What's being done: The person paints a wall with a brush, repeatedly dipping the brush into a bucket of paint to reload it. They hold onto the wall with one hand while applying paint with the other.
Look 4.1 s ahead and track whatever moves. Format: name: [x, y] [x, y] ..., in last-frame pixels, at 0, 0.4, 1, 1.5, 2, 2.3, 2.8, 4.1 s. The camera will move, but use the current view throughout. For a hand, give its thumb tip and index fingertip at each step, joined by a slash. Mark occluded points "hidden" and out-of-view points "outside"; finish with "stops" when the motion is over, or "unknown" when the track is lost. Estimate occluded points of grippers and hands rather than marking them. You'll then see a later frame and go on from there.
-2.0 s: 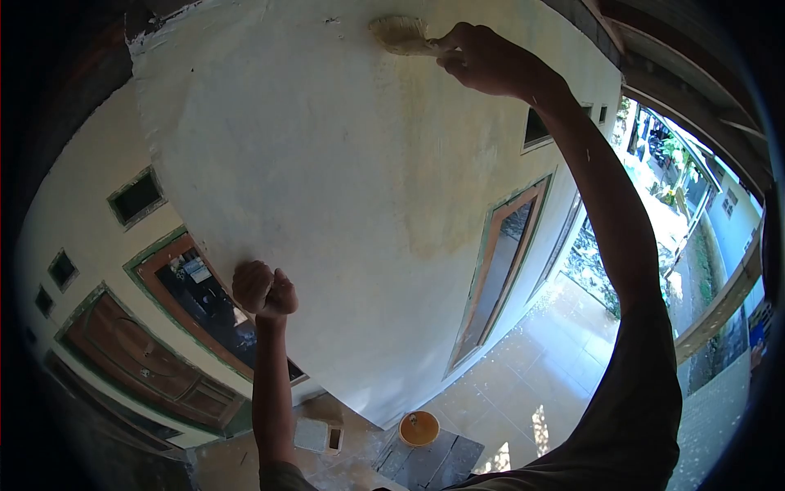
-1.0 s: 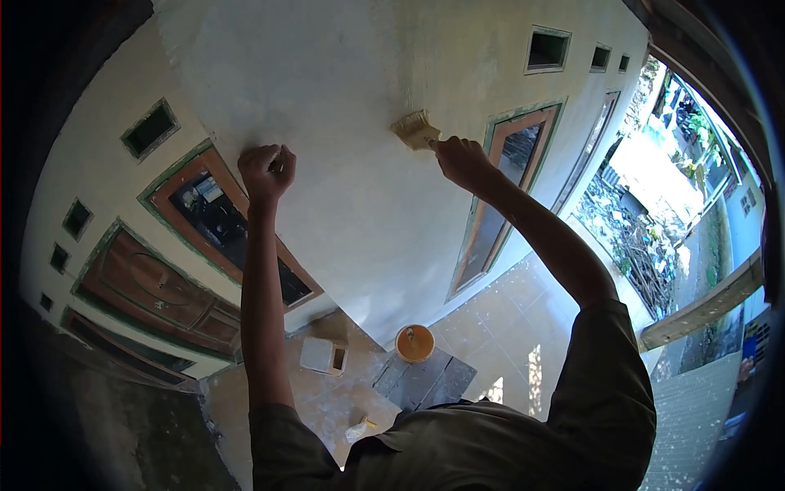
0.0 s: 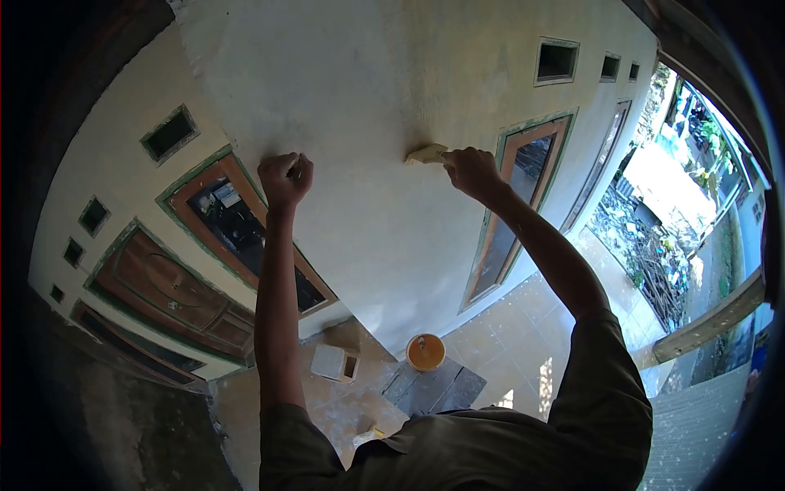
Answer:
wide paintbrush with pale handle: [432, 155] [432, 161] [434, 41] outside outside outside [425, 120] [439, 156]
right hand: [448, 168]/[450, 165] [444, 178]/[445, 168] [449, 64]/[452, 54] outside outside outside [445, 147]/[443, 132] [460, 173]/[456, 165]

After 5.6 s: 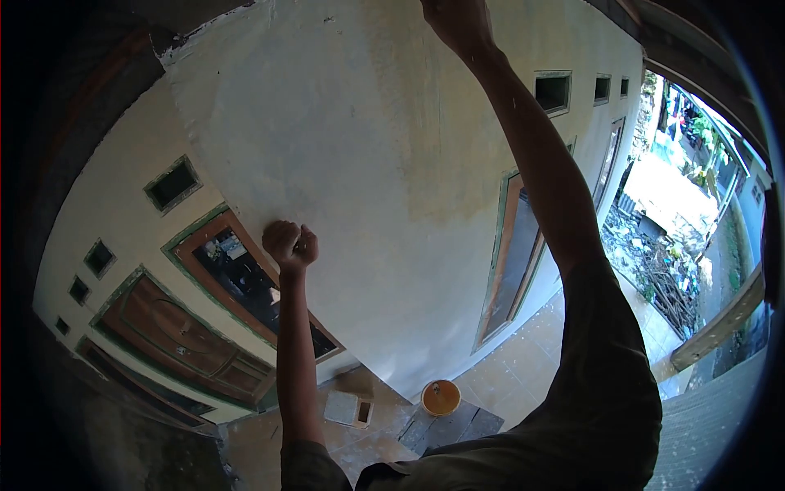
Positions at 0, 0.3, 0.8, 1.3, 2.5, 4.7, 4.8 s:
wide paintbrush with pale handle: hidden [410, 64] [453, 243] [417, 45] [453, 147] hidden hidden
right hand: outside [430, 100]/[425, 86] [471, 247]/[469, 237] [450, 52]/[450, 43] [478, 147]/[475, 132] unknown

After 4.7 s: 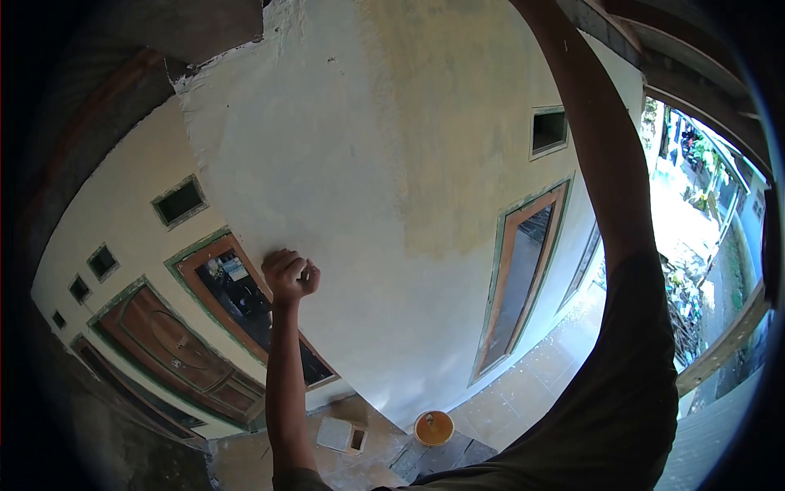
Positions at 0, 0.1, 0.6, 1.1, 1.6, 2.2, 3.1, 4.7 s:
wide paintbrush with pale handle: hidden hidden hidden [366, 12] [364, 14] [425, 237] hidden hidden

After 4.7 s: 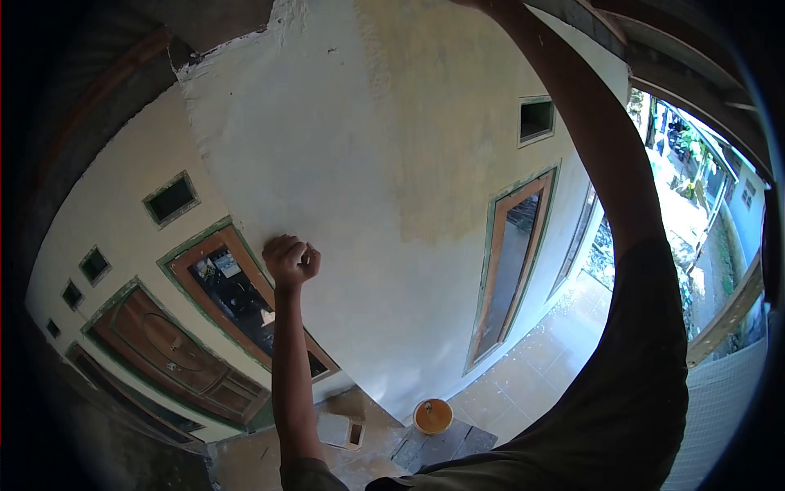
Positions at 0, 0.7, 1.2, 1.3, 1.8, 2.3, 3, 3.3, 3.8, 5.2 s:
wide paintbrush with pale handle: hidden [452, 238] [439, 131] [428, 68] [384, 25] [435, 280] [450, 411] [445, 420] [442, 418] [435, 421]
left hand: [305, 243]/[298, 257] [304, 242]/[297, 258] [304, 243]/[297, 259] [305, 243]/[297, 259] [304, 243]/[297, 258] [304, 241]/[296, 257] [282, 238]/[273, 242] [235, 237]/[227, 240] [267, 234]/[262, 248] [249, 230]/[250, 241]
right hand: outside [471, 243]/[466, 235] [461, 127]/[454, 117] [457, 64]/[453, 58] [404, 41]/[405, 34] [453, 288]/[450, 278] [454, 423]/[459, 419] [445, 428]/[446, 428] [431, 422]/[436, 423] [425, 423]/[436, 423]

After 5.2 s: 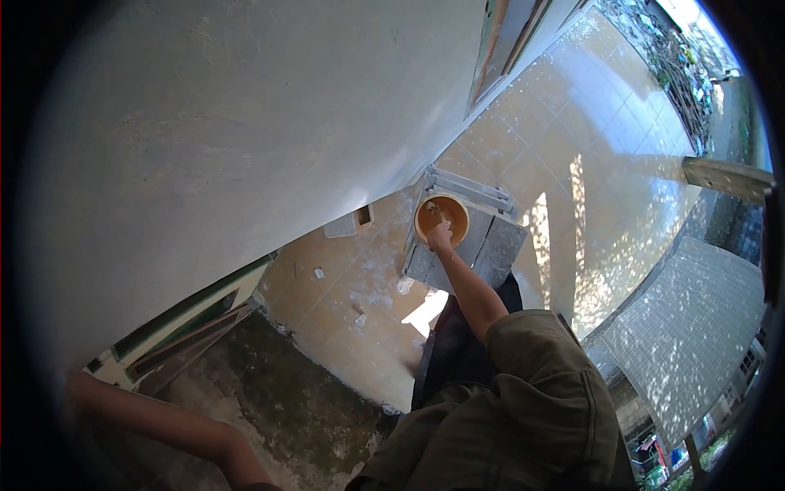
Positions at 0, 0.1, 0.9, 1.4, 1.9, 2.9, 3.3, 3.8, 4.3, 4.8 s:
wide paintbrush with pale handle: [445, 223] [445, 225] [456, 235] [458, 240] [452, 245] [450, 241] [453, 242] [456, 242] [455, 241] [462, 247]
right hand: [433, 230]/[447, 224] [436, 236]/[451, 228] [466, 259]/[466, 256] [472, 263]/[472, 259] [467, 267]/[468, 262] [463, 268]/[465, 264] [464, 267]/[466, 263] [466, 267]/[467, 265] [464, 266]/[467, 264] [471, 262]/[470, 264]

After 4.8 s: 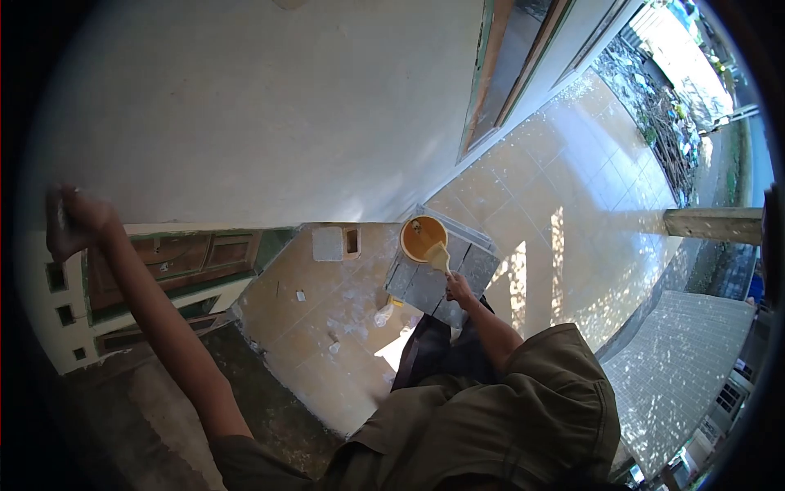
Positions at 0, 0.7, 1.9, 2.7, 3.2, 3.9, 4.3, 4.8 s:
wide paintbrush with pale handle: [439, 259] [461, 152] hidden hidden outside hidden hidden hidden
left hand: [62, 184]/[67, 188] [71, 172]/[77, 202] stops
right hand: [445, 273]/[444, 276] [504, 195]/[480, 199] unknown

